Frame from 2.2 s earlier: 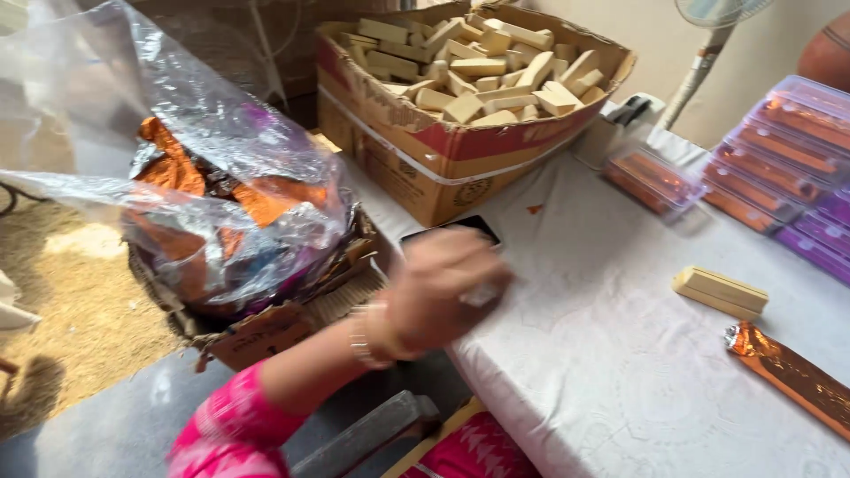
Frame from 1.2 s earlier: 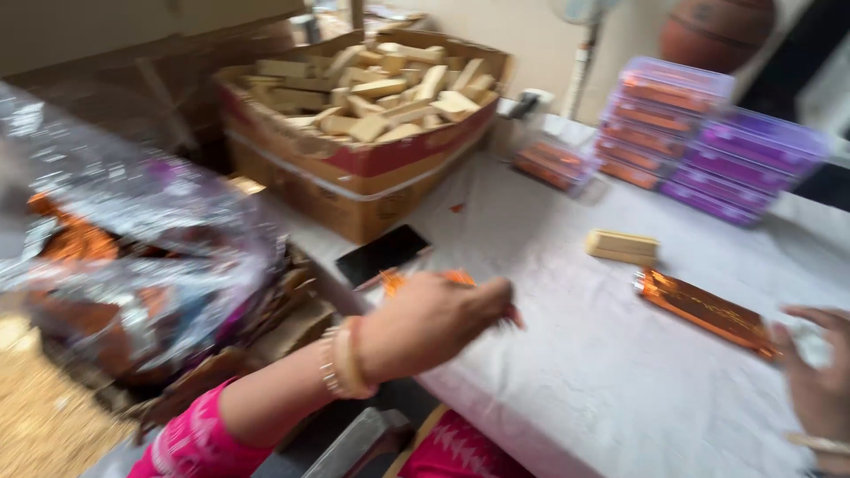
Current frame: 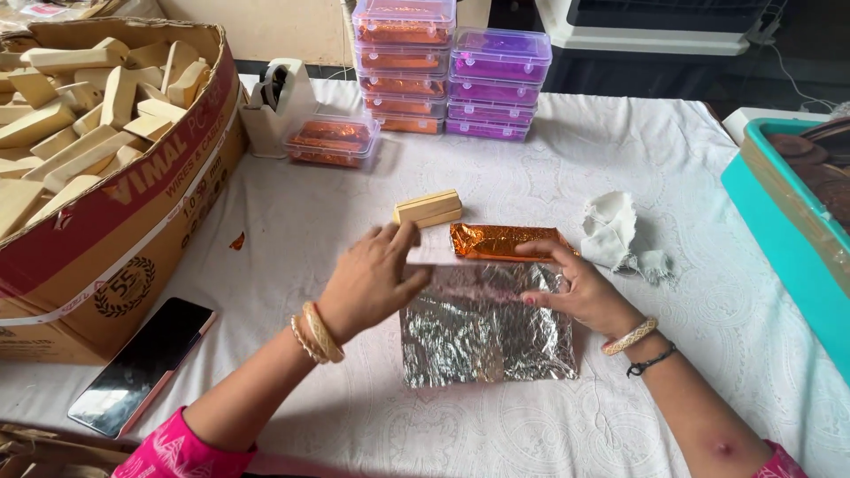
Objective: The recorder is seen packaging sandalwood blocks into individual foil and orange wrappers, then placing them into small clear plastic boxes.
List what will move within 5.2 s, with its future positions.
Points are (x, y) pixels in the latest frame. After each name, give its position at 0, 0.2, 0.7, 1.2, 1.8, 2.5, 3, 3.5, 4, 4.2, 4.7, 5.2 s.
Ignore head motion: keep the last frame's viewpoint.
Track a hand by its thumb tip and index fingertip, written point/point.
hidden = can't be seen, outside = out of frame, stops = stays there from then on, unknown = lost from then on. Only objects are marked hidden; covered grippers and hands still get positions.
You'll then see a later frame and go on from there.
orange and silver foil wrapper: (487, 325) (479, 355) (479, 354) (475, 359) (479, 361) (479, 361) (476, 361) (475, 348) stops
small stack of sandalwood blocks: (429, 210) (429, 210) (429, 210) (430, 211) (487, 259) (486, 305) (485, 311) (479, 313) stops
left hand: (431, 273)/(417, 261) (489, 318)/(495, 289) (446, 325)/(458, 303) (431, 231)/(417, 202) (457, 267)/(460, 239) (471, 327)/(471, 280) (451, 283)/(454, 267) (450, 271)/(441, 264) (455, 276)/(449, 267) (455, 279)/(453, 270) (446, 306)/(454, 297) (455, 328)/(456, 310)
right hand: (523, 304)/(516, 251) (514, 317)/(501, 265) (499, 311)/(494, 294) (487, 350)/(475, 321) (543, 262)/(523, 264) (496, 335)/(494, 282) (497, 336)/(495, 296) (490, 340)/(490, 299) (491, 334)/(491, 291) (494, 337)/(490, 293) (488, 335)/(494, 271) (491, 335)/(507, 288)

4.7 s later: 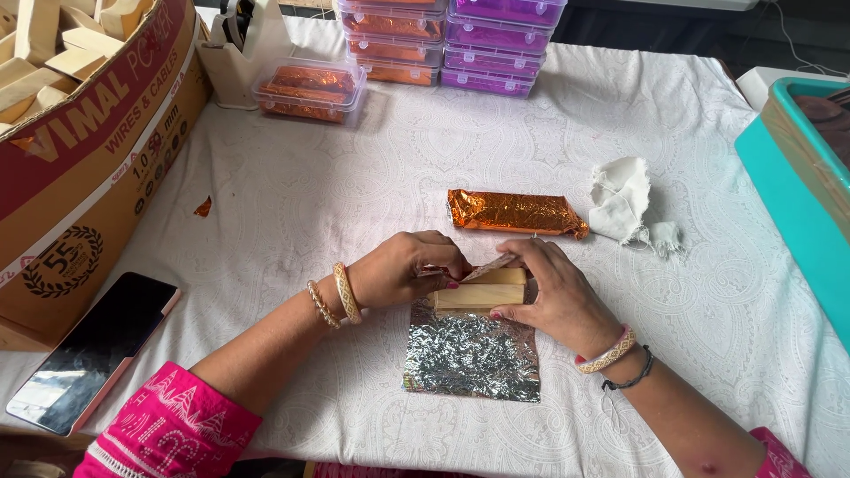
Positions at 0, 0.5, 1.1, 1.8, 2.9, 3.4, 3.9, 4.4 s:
left hand: (446, 285)/(456, 276) (455, 310)/(457, 290) (451, 307)/(454, 293) (472, 298)/(461, 261) (470, 320)/(460, 282) (449, 309)/(470, 289) (445, 308)/(473, 295) (446, 314)/(475, 305)
right hand: (491, 317)/(500, 247) (493, 316)/(513, 266) (502, 315)/(511, 282) (504, 312)/(514, 289) (508, 317)/(510, 275) (502, 330)/(510, 288) (502, 332)/(507, 291) (507, 346)/(509, 299)

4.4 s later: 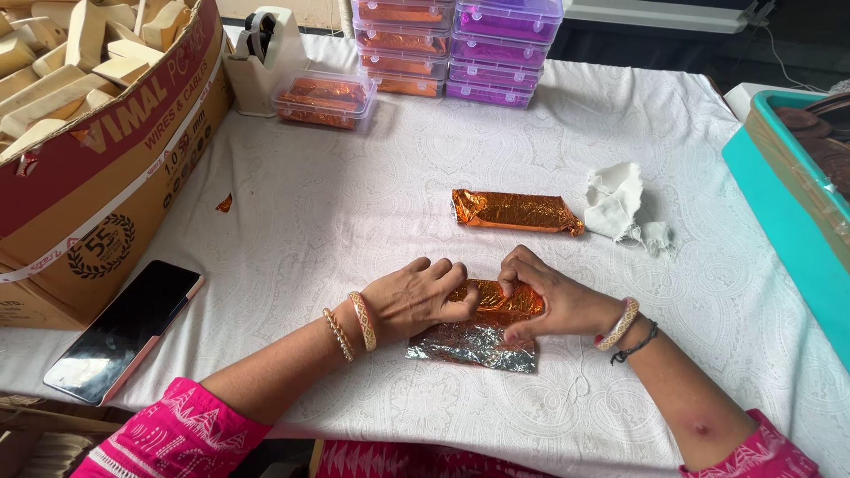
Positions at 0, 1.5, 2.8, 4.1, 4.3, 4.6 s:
left hand: (445, 307)/(473, 298) (446, 336)/(473, 316) (467, 363)/(476, 347) (457, 335)/(456, 313) (446, 360)/(458, 312) (448, 333)/(452, 312)
right hand: (503, 338)/(505, 294) (502, 333)/(510, 303) (500, 357)/(509, 324) (497, 328)/(504, 313) (498, 327)/(503, 312) (497, 330)/(492, 302)

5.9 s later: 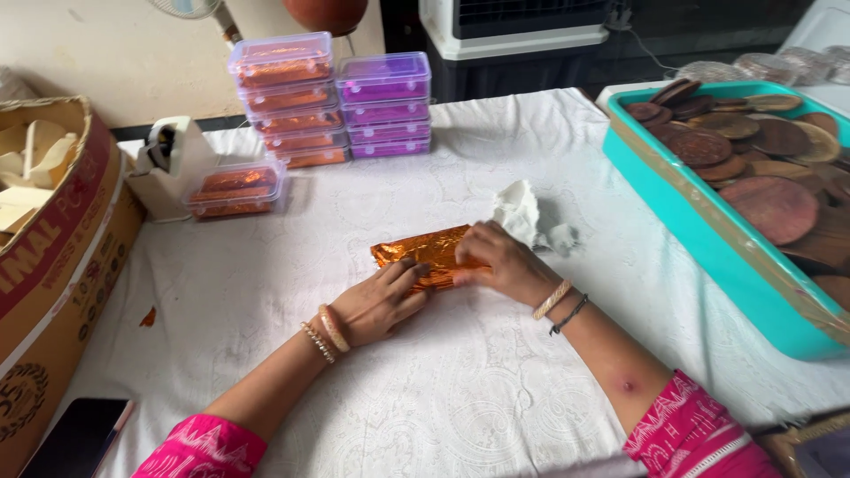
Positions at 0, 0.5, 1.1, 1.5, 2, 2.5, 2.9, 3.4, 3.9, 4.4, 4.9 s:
clear plastic box with hinged lid: hidden hidden hidden outside outside outside (523, 254) (473, 316) (476, 368) (447, 369) (406, 385)
white wiping cloth: (522, 215) (522, 215) (522, 215) (522, 215) (522, 215) (522, 215) (527, 201) (539, 171) (431, 270) (479, 333) (454, 386)
left hand: (411, 308)/(419, 293) (591, 376)/(622, 359) outside outside outside (722, 387)/(780, 381) (427, 301)/(442, 283) (400, 340)/(420, 342) (390, 333)/(402, 327) (367, 320)/(380, 318) (359, 317)/(366, 317)
right hand: (459, 280)/(465, 259) (501, 219)/(513, 220) (502, 237)/(516, 242) (514, 278)/(526, 270) (524, 274)/(531, 270) (532, 268)/(538, 250) (504, 195)/(505, 173) (533, 158)/(540, 145) (436, 300)/(430, 288) (460, 335)/(459, 315) (472, 469)/(459, 456)

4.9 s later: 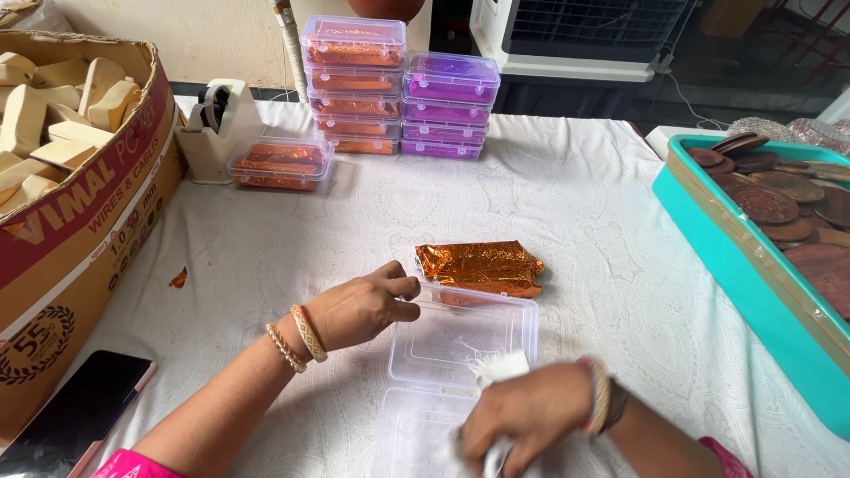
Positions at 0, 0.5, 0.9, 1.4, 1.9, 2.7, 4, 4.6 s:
orange and silver foil wrapper: (489, 285) (489, 285) (489, 285) (489, 285) (489, 285) (489, 285) (476, 287) (463, 257)
clear plastic box with hinged lid: (454, 390) (445, 401) (440, 409) (493, 323) (443, 239) (352, 248) stops
white wiping cloth: (497, 398) (719, 296) (687, 321) stops
left hand: (401, 314)/(408, 315) (414, 338)/(425, 332) (422, 336)/(455, 348) (401, 302)/(418, 274) (383, 252)/(382, 214) (304, 222)/(272, 200) (438, 305)/(440, 269) (397, 317)/(385, 308)
right hand: outside/(494, 469) (626, 269)/(645, 257) (527, 266)/(517, 249) (558, 243)/(535, 237) (542, 238)/(530, 238) (505, 235)/(505, 232) (509, 308)/(497, 276) (486, 286)/(477, 250)

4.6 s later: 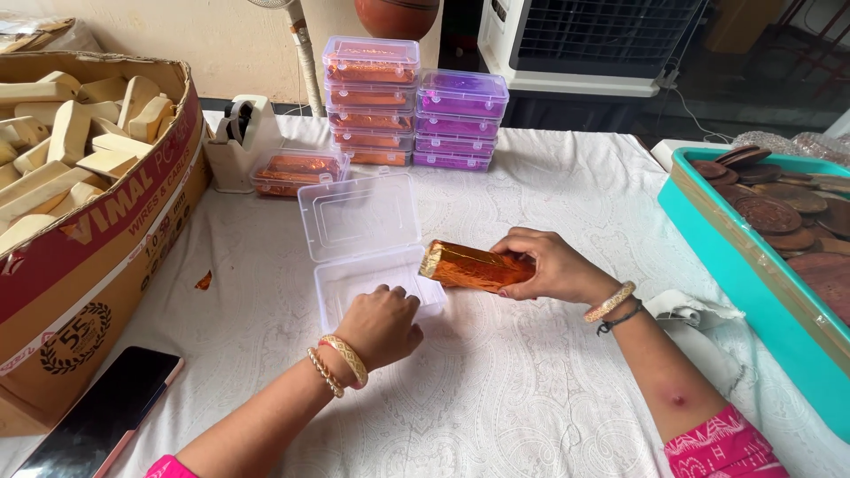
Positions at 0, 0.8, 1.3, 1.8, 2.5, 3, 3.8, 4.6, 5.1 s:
orange and silver foil wrapper: (475, 268) (384, 273) (385, 275) (391, 276) (387, 274) (382, 267) (386, 268) (387, 277) (387, 280)
left hand: (413, 326)/(401, 317) (367, 282)/(366, 259) (366, 294)/(372, 263) (372, 302)/(369, 265) (369, 301)/(355, 260) (358, 285)/(354, 247) (370, 293)/(364, 255) (370, 306)/(368, 268) (370, 308)/(370, 274)
right hand: (499, 296)/(490, 261) (405, 289)/(388, 261) (411, 287)/(384, 255) (410, 300)/(395, 262) (410, 299)/(406, 256) (403, 288)/(407, 252) (401, 296)/(394, 254) (406, 294)/(396, 265) (407, 293)/(401, 269)

